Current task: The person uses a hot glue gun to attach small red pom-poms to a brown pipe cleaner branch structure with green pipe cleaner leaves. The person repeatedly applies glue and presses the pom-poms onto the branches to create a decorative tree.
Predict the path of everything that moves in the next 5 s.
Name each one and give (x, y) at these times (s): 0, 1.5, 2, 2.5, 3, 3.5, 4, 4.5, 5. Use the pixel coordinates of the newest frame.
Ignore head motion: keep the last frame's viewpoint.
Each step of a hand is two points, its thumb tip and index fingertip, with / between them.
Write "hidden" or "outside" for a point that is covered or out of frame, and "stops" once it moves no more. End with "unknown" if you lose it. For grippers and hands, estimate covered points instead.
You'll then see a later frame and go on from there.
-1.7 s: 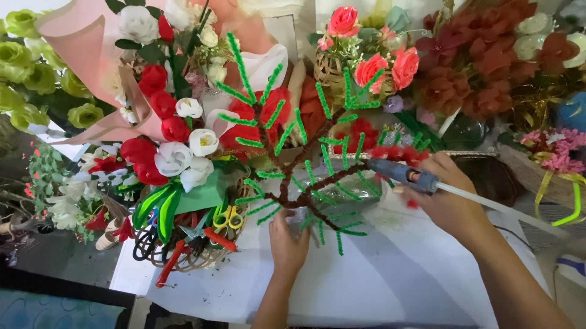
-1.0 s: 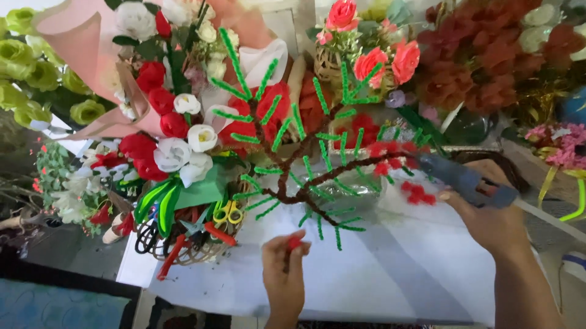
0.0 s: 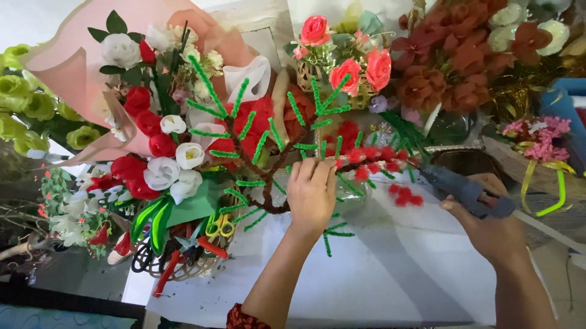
blue-gray hot glue gun: (465, 191) (464, 194) (475, 195) (477, 201) (486, 200) (487, 201) (482, 199) (479, 197) (414, 204)
small red pom-pom: (405, 193) (405, 193) (405, 193) (405, 193) (405, 193) (407, 205) hidden hidden hidden
small red pom-pom: (416, 200) (416, 200) (416, 200) (416, 200) (416, 200) (418, 214) (422, 211) (421, 212) (394, 226)
left hand: (331, 165)/(334, 161) (333, 165)/(332, 161) (346, 200)/(342, 192) (418, 250)/(413, 222) (424, 229)/(411, 203) (405, 226)/(409, 214) (410, 232)/(408, 205) (408, 232)/(416, 213) (396, 252)/(399, 241)
right hand: (444, 200)/(459, 192) (443, 205)/(450, 200) (453, 204)/(465, 197) (447, 211)/(464, 195) (457, 209)/(475, 196) (460, 210)/(478, 199) (451, 208)/(470, 194) (448, 206)/(459, 197) (403, 220)/(414, 202)

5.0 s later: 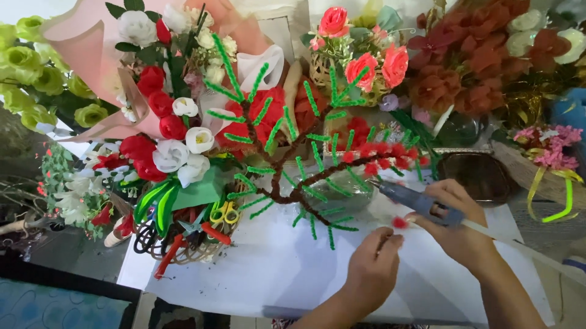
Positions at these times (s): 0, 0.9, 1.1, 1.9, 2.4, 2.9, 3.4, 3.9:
blue-gray hot glue gun: (419, 202) (407, 198) (402, 200) (389, 193) (390, 191) (390, 192) (389, 195) (391, 198)
small red pom-pom: hidden hidden hidden (318, 245) (318, 212) (330, 191) (330, 184) (335, 181)
small red pom-pom: (399, 222) (400, 262) stops
left hand: (399, 249)/(402, 238) (387, 271)/(387, 269) (373, 275)/(383, 251) (322, 251)/(330, 232) (322, 223)/(322, 218) (331, 202)/(332, 201) (332, 192)/(329, 193) (335, 187)/(332, 188)
right hand: (408, 217)/(419, 200) (398, 212)/(412, 201) (392, 213)/(407, 199) (382, 207)/(403, 204) (383, 205)/(407, 207) (383, 206)/(407, 205) (386, 209)/(402, 198) (390, 212)/(405, 200)

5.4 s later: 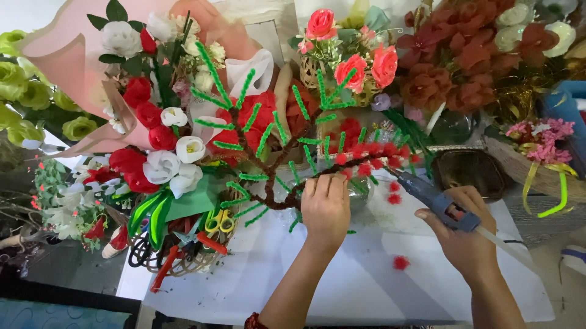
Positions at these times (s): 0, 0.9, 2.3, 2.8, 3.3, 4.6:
blue-gray hot glue gun: (438, 201) (444, 206) (468, 208) (467, 209) (472, 212) (477, 213)
left hand: (343, 177)/(342, 177) (343, 174)/(346, 175) (338, 177)/(343, 174) (343, 183)/(339, 174) (339, 180)/(344, 174) (396, 282)/(408, 261)
right hand: (418, 212)/(441, 202) (424, 216)/(440, 205) (442, 214)/(461, 205) (441, 215)/(456, 205) (446, 218)/(460, 208) (450, 220)/(470, 209)

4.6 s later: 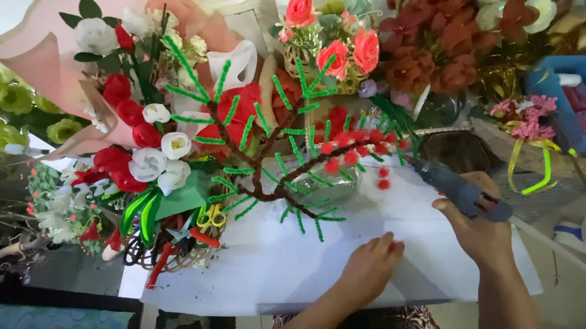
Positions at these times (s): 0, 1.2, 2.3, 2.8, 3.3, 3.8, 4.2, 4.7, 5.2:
blue-gray hot glue gun: (461, 192) (430, 192) (420, 191) (392, 170) (378, 164) (372, 164) stops
left hand: (387, 265)/(398, 243) (329, 186)/(326, 180) (320, 170)/(324, 162) (327, 170)/(326, 165) (326, 173)/(329, 171) (325, 174)/(330, 172) (325, 171)/(327, 175) stops
right hand: (435, 200)/(455, 189) (411, 203)/(423, 196) (406, 203)/(416, 196) (388, 187)/(398, 176) (373, 182)/(387, 176) (372, 181)/(373, 161) (371, 180)/(379, 167) (368, 182)/(388, 170) (370, 180)/(389, 169)

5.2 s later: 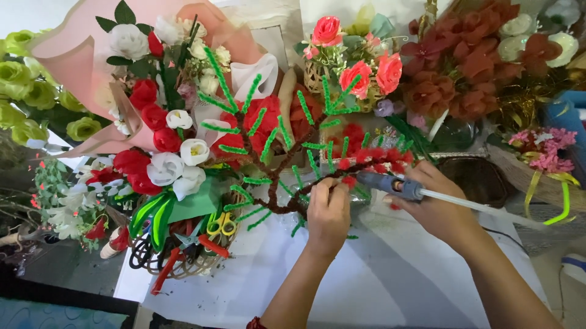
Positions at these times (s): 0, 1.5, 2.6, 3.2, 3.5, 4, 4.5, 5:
blue-gray hot glue gun: (389, 184) (491, 218) (513, 243) (489, 246) (439, 242) (377, 227) (381, 227) (444, 216)
small red pom-pom: hidden hidden (324, 206) (329, 198) (327, 198) (311, 208) (306, 210) hidden
left hand: (340, 186)/(345, 191) (337, 194)/(336, 182) (315, 213)/(319, 207) (319, 203)/(324, 199) (316, 205)/(323, 199) (302, 214)/(306, 211) (297, 216)/(300, 212) (344, 223)/(356, 219)
right hand: (387, 201)/(407, 191) (463, 224)/(479, 211) (479, 243)/(480, 241) (463, 250)/(467, 244) (419, 252)/(430, 243) (364, 240)/(376, 225) (366, 237)/(380, 218) (423, 220)/(434, 224)

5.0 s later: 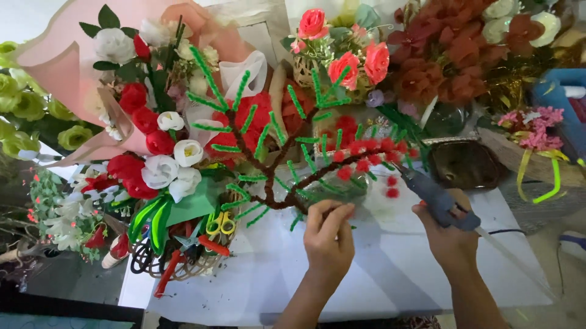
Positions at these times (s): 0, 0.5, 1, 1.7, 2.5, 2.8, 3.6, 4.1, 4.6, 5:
blue-gray hot glue gun: (438, 199) (448, 196) (432, 185) (440, 191) (438, 185) (434, 174) (422, 171) (426, 171) (435, 175) (436, 180)
left hand: (340, 212)/(351, 207) (371, 170)/(378, 157) (378, 167)/(381, 160) (380, 251)/(383, 254) (378, 165)/(372, 152) (370, 166)/(367, 156) (379, 155)/(379, 160) (381, 156)/(379, 157) (373, 168)/(364, 157) (359, 168)/(363, 170)
right hand: (418, 205)/(429, 207) (430, 205)/(437, 206) (412, 193)/(431, 196) (425, 197)/(442, 200) (417, 177)/(438, 186) (408, 164)/(425, 175) (397, 170)/(400, 187) (397, 169)/(401, 190) (403, 173)/(406, 187) (406, 178)/(409, 195)

